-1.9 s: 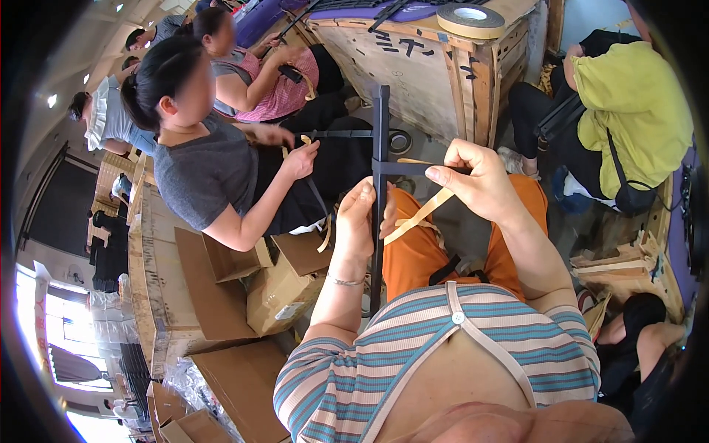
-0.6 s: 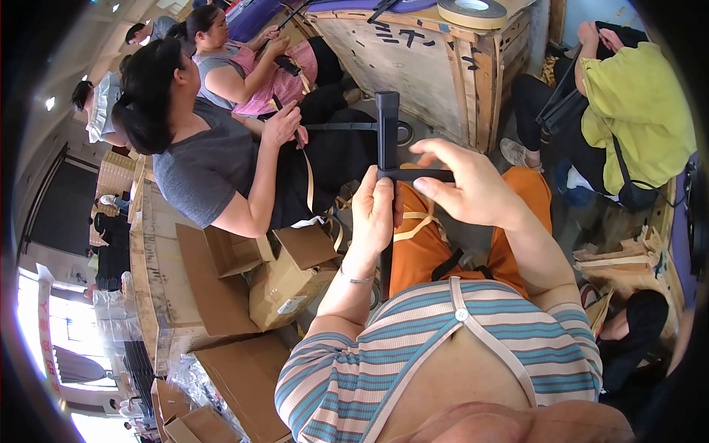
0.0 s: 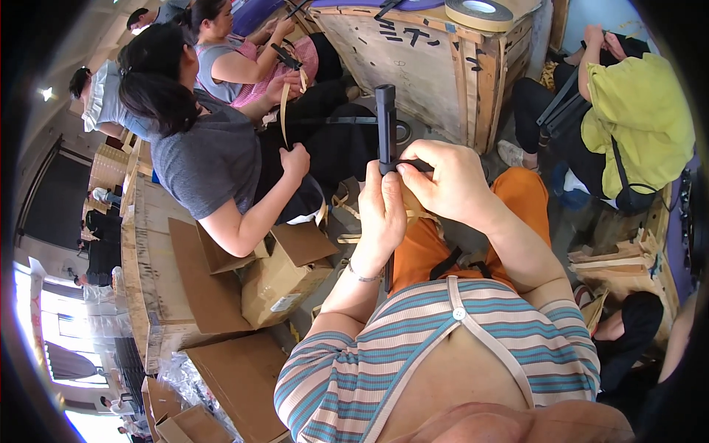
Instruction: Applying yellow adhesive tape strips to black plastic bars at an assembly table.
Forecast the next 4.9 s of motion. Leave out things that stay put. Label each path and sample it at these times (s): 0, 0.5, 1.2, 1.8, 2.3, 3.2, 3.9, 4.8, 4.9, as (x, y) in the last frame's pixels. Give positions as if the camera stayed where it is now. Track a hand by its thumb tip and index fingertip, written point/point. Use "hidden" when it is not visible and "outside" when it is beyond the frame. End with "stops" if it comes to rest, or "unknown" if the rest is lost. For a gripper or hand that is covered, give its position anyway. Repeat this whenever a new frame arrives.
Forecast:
long black plastic bar: (388, 166) (377, 162) (369, 187) (404, 190) (443, 187) (396, 162) (396, 151) stops
black tape strip with yellow backing: (419, 166) (399, 167) (419, 155) (376, 110) (407, 108) (426, 176) (416, 191) (411, 194) (411, 194)
left hand: (390, 171)/(394, 175) (376, 168)/(386, 177) (339, 156)/(378, 184) (410, 162)/(415, 189) (436, 241)/(437, 252) (385, 200)/(407, 219) (385, 194)/(406, 207) stops
right hand: (405, 168)/(412, 162) (386, 167)/(398, 166) (424, 157)/(424, 160) (405, 104)/(396, 108) (456, 83)/(449, 84) (425, 164)/(436, 167) (403, 166)/(413, 169) (399, 167)/(407, 172) (398, 168)/(407, 172)

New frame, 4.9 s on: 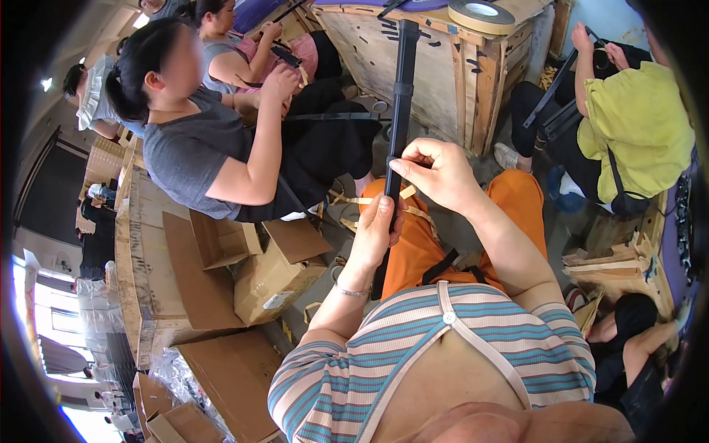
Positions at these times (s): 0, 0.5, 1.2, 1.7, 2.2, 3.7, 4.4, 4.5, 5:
long black plastic bar: (397, 150) (394, 148) (401, 148) (389, 143) (390, 143) (379, 165) (379, 156) (378, 157) (377, 149)
black tape strip with yellow backing: (408, 190) (407, 196) (412, 196) (417, 198) (421, 195) (415, 179) (411, 185) (407, 181) (401, 184)
left hand: (384, 194)/(404, 207) (384, 197)/(398, 207) (390, 201)/(401, 206) (394, 202)/(389, 198) (381, 197)/(406, 189) (367, 183)/(385, 180) (379, 182)/(383, 180) (377, 182)/(382, 180) (376, 187)/(376, 180)
right hand: (396, 164)/(404, 168) (391, 165)/(402, 168) (400, 172)/(411, 175) (409, 171)/(429, 175) (414, 170)/(433, 176) (430, 177)/(454, 182) (398, 184)/(399, 178) (393, 183)/(396, 179) (387, 187)/(392, 181)

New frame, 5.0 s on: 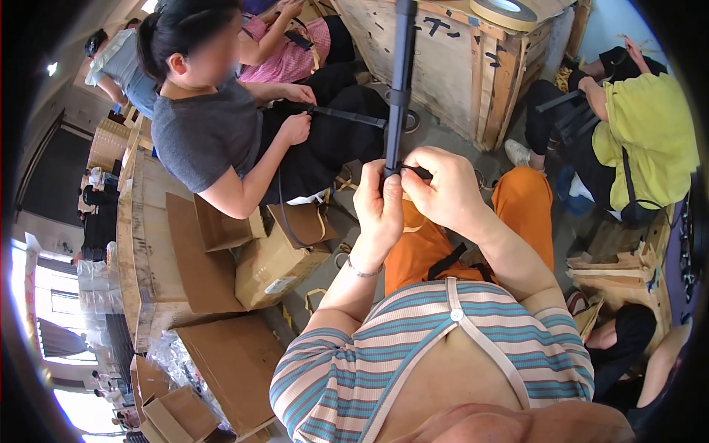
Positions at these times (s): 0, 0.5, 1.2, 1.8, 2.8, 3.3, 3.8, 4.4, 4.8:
long black plastic bar: (395, 135) (438, 134) (393, 143) (414, 156) (418, 157) (398, 145) (404, 147) (429, 159) (425, 150)
black tape strip with yellow backing: (419, 173) (437, 186) (436, 163) (435, 149) (441, 167) (436, 185) (436, 190) (461, 192) (454, 193)
left hand: (393, 174)/(392, 167) (414, 186)/(421, 170) (401, 156)/(411, 169) (424, 184)/(428, 194) (416, 206)/(436, 206) (421, 171)/(419, 179) (428, 182)/(423, 191) (424, 207)/(441, 216) (417, 182)/(434, 191)
right hand: (405, 175)/(410, 169) (428, 173)/(433, 178) (440, 162)/(442, 171) (443, 153)/(441, 158) (453, 178)/(449, 177) (449, 199)/(440, 189) (450, 199)/(455, 203) (475, 194)/(471, 199) (465, 195)/(461, 200)

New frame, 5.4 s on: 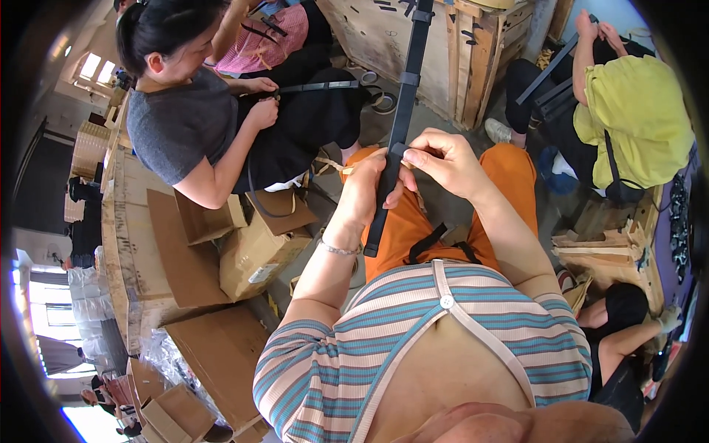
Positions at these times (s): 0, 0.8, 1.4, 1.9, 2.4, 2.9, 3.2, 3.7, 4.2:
long black plastic bar: (402, 120) (405, 117) (402, 116) (408, 118) (406, 119) (405, 110) (411, 102) (398, 91) (391, 71)
black tape strip with yellow backing: (408, 162) (425, 153) (422, 153) (403, 159) (400, 157) (419, 151) (417, 150) (403, 145) (381, 142)
left hand: (381, 156)/(406, 160) (383, 160)/(405, 164) (380, 162)/(403, 164) (385, 163)/(406, 169) (385, 161)/(405, 166) (385, 156)/(403, 168) (388, 149)/(404, 168) (376, 144)/(392, 156) (387, 151)/(376, 145)
right hand: (409, 156)/(411, 164) (404, 156)/(410, 165) (400, 156)/(405, 164) (408, 157)/(409, 166) (404, 156)/(409, 165) (399, 151)/(408, 160) (402, 152)/(409, 157) (400, 150)/(410, 152) (386, 142)/(393, 146)

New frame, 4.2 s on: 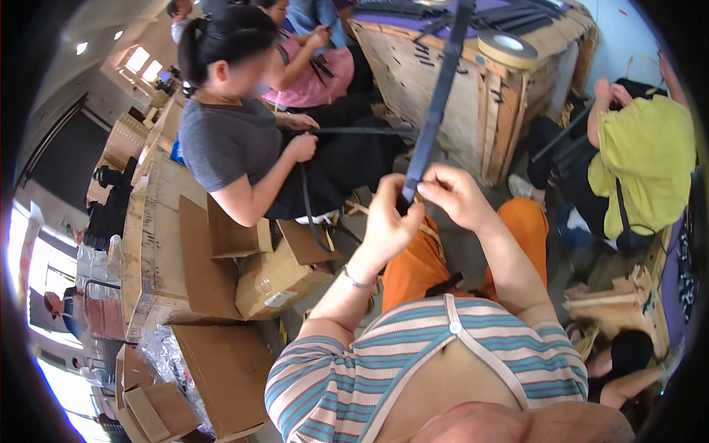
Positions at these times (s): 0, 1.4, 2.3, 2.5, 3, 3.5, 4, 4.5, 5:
long black plastic bar: (431, 127) (398, 147) (390, 158) (394, 160) (394, 163) (393, 163) (365, 157) (383, 162) (471, 183)
black tape strip with yellow backing: (417, 188) (423, 193) (423, 202) (423, 203) (415, 207) (414, 204) (429, 197) (431, 188) (439, 165)
left hand: (421, 197)/(412, 190) (379, 178)/(392, 187) (365, 187)/(396, 208) (374, 188)/(400, 211) (388, 198)/(399, 210) (389, 198)/(397, 212) (355, 181)/(382, 209) (398, 190)/(398, 213) (457, 234)/(446, 251)
right hand: (421, 189)/(426, 193) (433, 199)/(442, 201) (442, 207)/(454, 212) (443, 206)/(454, 212) (407, 211)/(411, 205) (403, 203)/(408, 203) (431, 196)/(433, 203) (436, 186)/(438, 196) (454, 162)/(450, 170)

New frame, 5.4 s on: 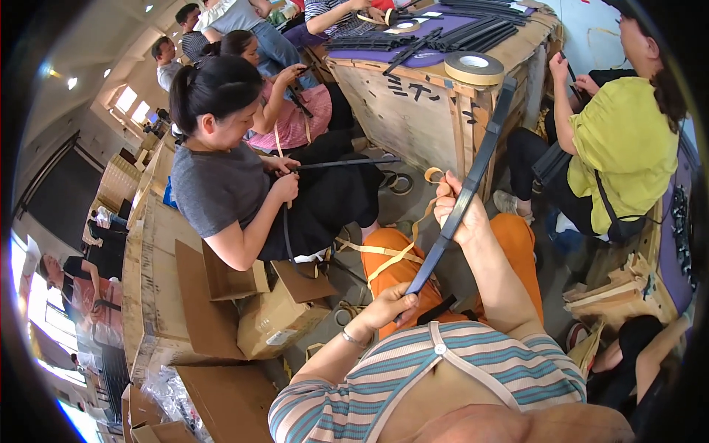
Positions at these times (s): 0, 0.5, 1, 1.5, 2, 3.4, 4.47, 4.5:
long black plastic bar: (462, 205) (417, 176) (414, 181) (421, 184) (426, 181) hidden (406, 169) (407, 168)
black tape strip with yellow backing: (434, 176) (422, 214) (422, 234) (422, 252) (421, 253) (410, 261) (396, 253) (396, 251)
left hand: (415, 294)/(417, 304) (382, 237)/(400, 251) (379, 228)/(399, 244) (368, 224)/(404, 249) (372, 230)/(403, 251) unknown
right hand: (452, 171)/(447, 180) (431, 216)/(434, 229) (428, 231)/(433, 241) (410, 229)/(412, 233) (405, 231)/(413, 238) (392, 232)/(425, 242) (394, 238)/(399, 242) (395, 239)/(400, 242)

